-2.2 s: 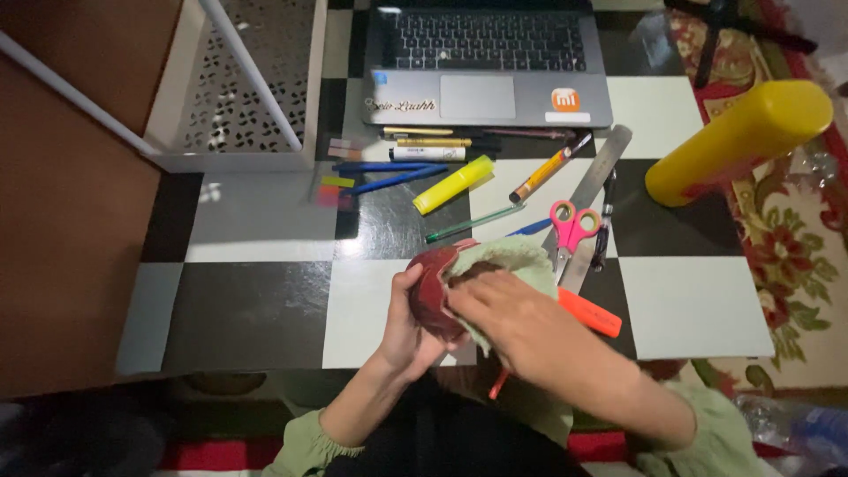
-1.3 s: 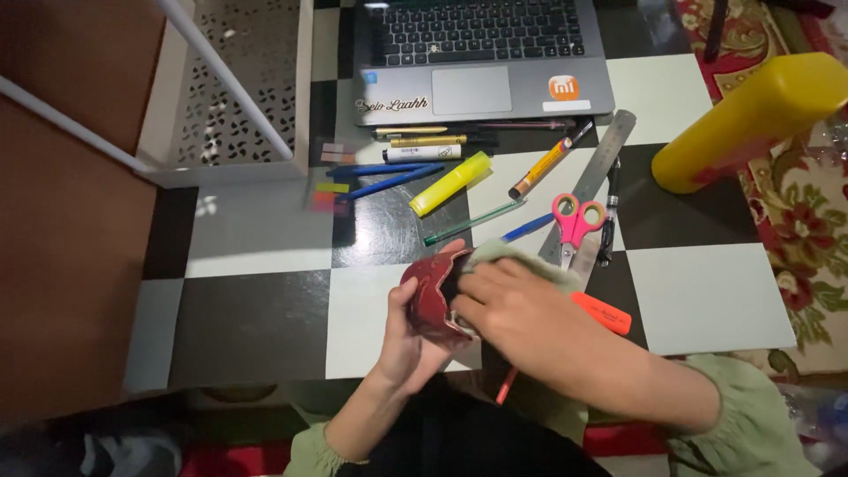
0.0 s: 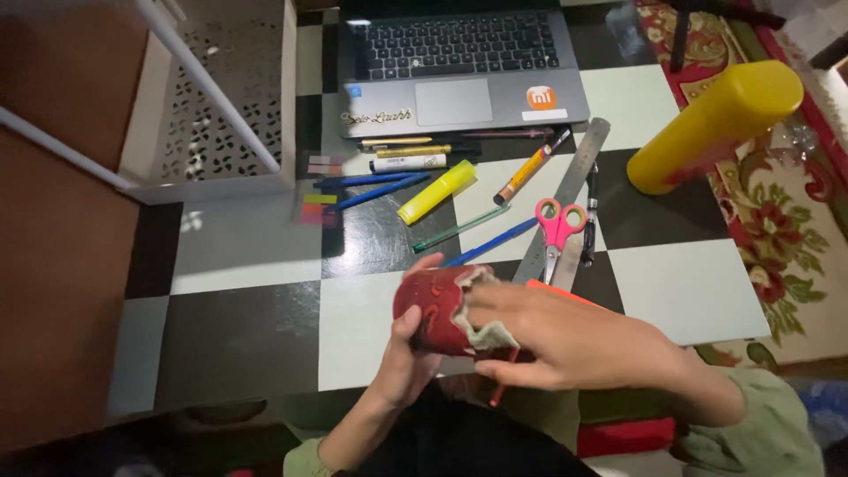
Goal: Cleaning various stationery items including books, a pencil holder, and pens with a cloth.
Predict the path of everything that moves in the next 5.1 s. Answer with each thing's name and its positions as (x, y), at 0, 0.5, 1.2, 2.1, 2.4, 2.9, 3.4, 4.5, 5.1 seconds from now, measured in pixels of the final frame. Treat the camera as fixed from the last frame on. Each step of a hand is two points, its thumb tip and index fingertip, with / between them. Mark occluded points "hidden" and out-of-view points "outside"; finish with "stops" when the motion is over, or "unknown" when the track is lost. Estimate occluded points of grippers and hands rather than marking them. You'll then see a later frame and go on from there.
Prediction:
red scalloped pencil holder: (440, 311) (456, 316) (488, 285) (690, 243) (680, 233) stops
pale green cloth: (480, 311) (536, 302) (669, 219) (799, 293) (781, 278) (776, 287) (618, 246) (545, 178) (524, 186)
blue pen: (496, 241) (496, 241) (496, 241) (496, 241) (496, 241) (528, 220) (572, 222) (516, 204) (483, 212)
left hand: (417, 310)/(442, 256) (454, 361)/(455, 272) (500, 328)/(474, 233) (687, 283)/(705, 195) (679, 280)/(686, 181) (519, 248)/(514, 210) (553, 253)/(550, 233) (526, 218)/(516, 199) (510, 209)/(518, 182)
right hand: (481, 374)/(451, 332) (537, 335)/(529, 303) (687, 218)/(711, 197) (833, 301)/(829, 277) (833, 273)/(809, 253) outside/(847, 259) (608, 285)/(597, 242) (571, 187)/(571, 155) (539, 197)/(542, 161)

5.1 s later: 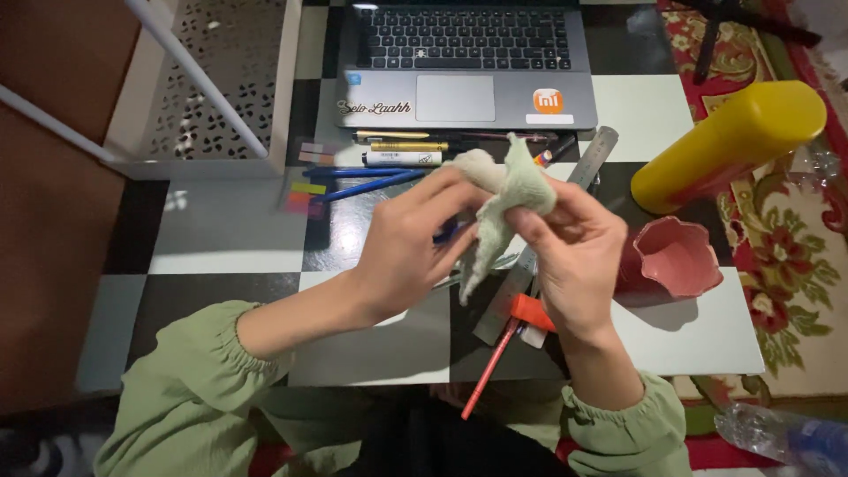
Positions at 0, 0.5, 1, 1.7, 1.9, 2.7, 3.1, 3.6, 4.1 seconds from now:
pale green cloth: (504, 201) (503, 196) (464, 279) (457, 306) (458, 310) (489, 221) (502, 193) (463, 237) (481, 222)
blue pen: (450, 229) (499, 191) (448, 180) (442, 182) (430, 178) (514, 153) (527, 154) (501, 165) (469, 239)
left hand: (483, 227)/(491, 200) (482, 218)/(485, 195) (455, 190)/(446, 182) (451, 177)/(446, 167) (434, 158)/(425, 153) (481, 228)/(488, 185) (474, 205)/(482, 186) (457, 261)/(465, 235) (456, 263)/(453, 254)
right hand: (517, 214)/(524, 176) (536, 203)/(521, 178) (473, 251)/(463, 235) (464, 287)/(455, 267) (460, 288)/(451, 274) (513, 208)/(482, 212) (511, 205)/(508, 161) (478, 221)/(474, 196) (505, 205)/(499, 170)

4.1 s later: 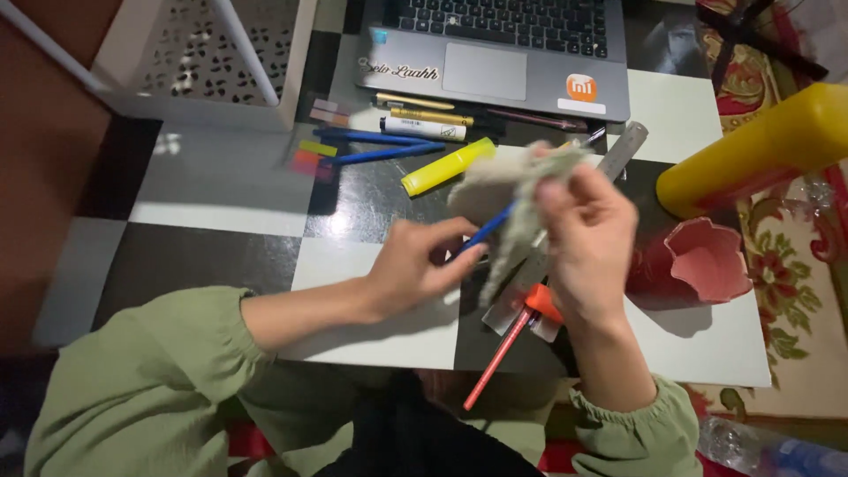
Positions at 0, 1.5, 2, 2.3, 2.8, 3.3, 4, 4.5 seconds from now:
pale green cloth: (517, 205) (496, 184) (469, 226) (462, 237) (451, 264) (464, 218) (479, 165) (680, 193)
blue pen: (493, 225) (460, 166) (429, 135) (416, 112) (425, 99) (784, 176) (686, 203) (686, 203)
translucent green pen: (474, 277) (474, 277) (474, 277) (474, 277) (474, 277) (474, 277) (474, 277) (473, 238)
left hand: (476, 248)/(472, 240) (463, 221)/(470, 210) (445, 194)/(448, 185) (447, 167)/(449, 160) (443, 147)/(446, 146) (738, 228)/(777, 187) (688, 210)/(725, 147) (445, 242)/(442, 220)
right hand: (550, 187)/(542, 152) (512, 192)/(515, 154) (466, 222)/(465, 185) (471, 216)/(464, 201) (449, 239)/(452, 244) (451, 257)/(448, 230) (526, 211)/(526, 199) (750, 253)/(723, 161)

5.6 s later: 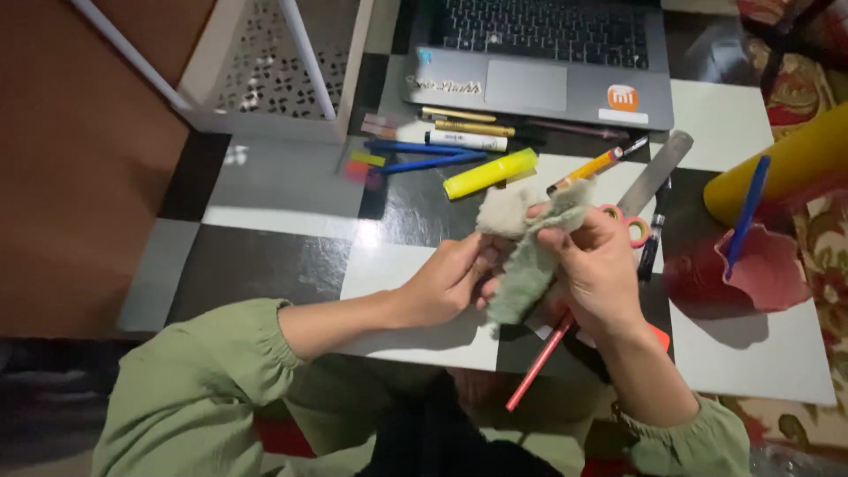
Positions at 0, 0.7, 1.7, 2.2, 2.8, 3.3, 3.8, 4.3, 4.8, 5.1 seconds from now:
pale green cloth: (527, 245) (533, 233) (483, 287) (482, 284) (507, 218) (512, 196) (563, 203) (585, 201) (580, 206) (622, 197)
translucent green pen: hidden hidden (466, 161) (450, 159) (586, 163) (587, 186) (522, 274) (513, 267) (509, 284) (572, 209)
left hand: (495, 248)/(509, 255) (493, 253)/(508, 242) (486, 219)/(471, 204) (467, 199)/(477, 199) (491, 234)/(487, 215) (496, 245)/(494, 239) (504, 271)/(490, 291) (507, 272)/(489, 289) (510, 272)/(523, 267) (582, 280)/(588, 266)
right hand: (546, 233)/(538, 214) (558, 214)/(551, 202) (494, 248)/(483, 242) (485, 264)/(480, 260) (525, 225)/(517, 203) (523, 229)/(523, 207) (613, 211)/(590, 199) (643, 198)/(614, 192) (631, 206)/(597, 192) (690, 192)/(643, 167)

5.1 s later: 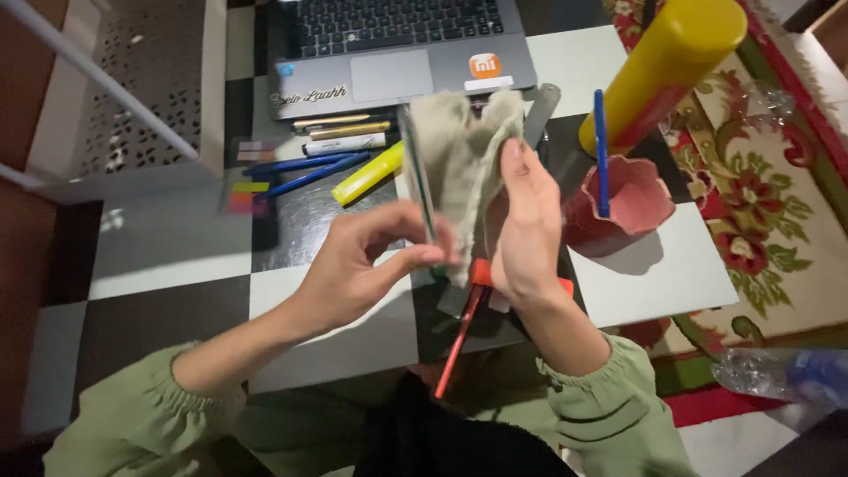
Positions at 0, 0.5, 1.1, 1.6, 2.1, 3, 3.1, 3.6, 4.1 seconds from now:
pale green cloth: (466, 166) (424, 159) (449, 136) (476, 154) (461, 146) (388, 205) (386, 193) (375, 187) (376, 188)
translucent green pen: (420, 189) (666, 138) (620, 159) (580, 178) stops
blue pen: (315, 175) (315, 175) (315, 175) (325, 169) (335, 164) (370, 171) (374, 172) (399, 176) (375, 187)
left hand: (437, 258)/(445, 241) (648, 188)/(655, 169) (656, 175)/(658, 106) (357, 161)/(345, 114) (310, 187)/(300, 168) (365, 256)/(358, 232) (367, 261)/(359, 235) (361, 220)/(362, 217) (351, 217)/(364, 215)
right hand: (519, 145)/(479, 131) (477, 175)/(455, 148) (502, 165)/(468, 163) (531, 157)/(495, 119) (499, 162)/(489, 117) (409, 213)/(397, 190) (412, 200)/(403, 181) (387, 207)/(380, 183) (419, 175)/(417, 204)

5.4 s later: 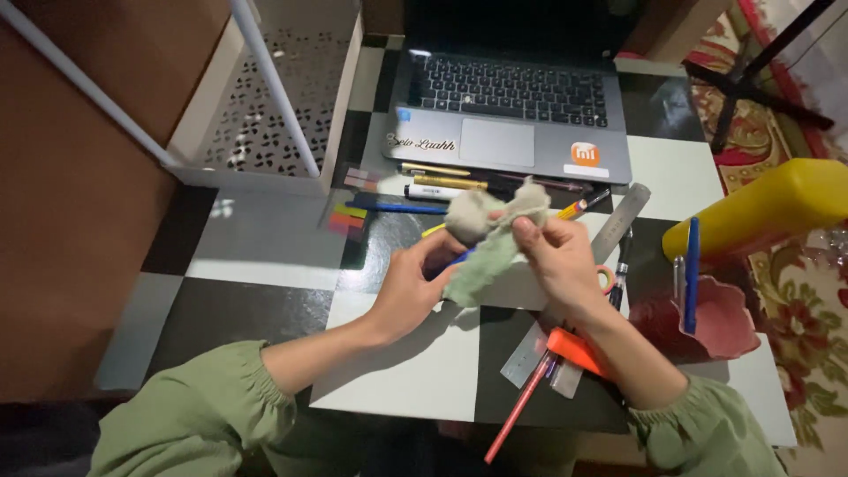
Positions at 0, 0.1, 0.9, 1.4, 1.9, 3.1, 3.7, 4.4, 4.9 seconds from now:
pale green cloth: (490, 238) (486, 242) (462, 233) (466, 300) (482, 256) (496, 230) (489, 243) (525, 219) (479, 232)
blue pen: (460, 258) (460, 257) (465, 249) (430, 213) (451, 249) (484, 283) (478, 311) (471, 214) (734, 280)
left hand: (467, 265)/(467, 259) (470, 269)/(469, 263) (461, 273)/(468, 263) (446, 246)/(449, 236) (452, 257)/(446, 257) (481, 308)/(484, 324) (483, 309)/(473, 339) (486, 258)/(495, 237) (743, 294)/(731, 292)
right hand: (519, 226)/(496, 224) (524, 219)/(492, 228) (480, 274)/(469, 241) (470, 285)/(461, 280) (502, 233)/(488, 238) (517, 230)/(505, 231) (502, 235)/(490, 235) (537, 197)/(529, 204) (484, 257)/(482, 238)

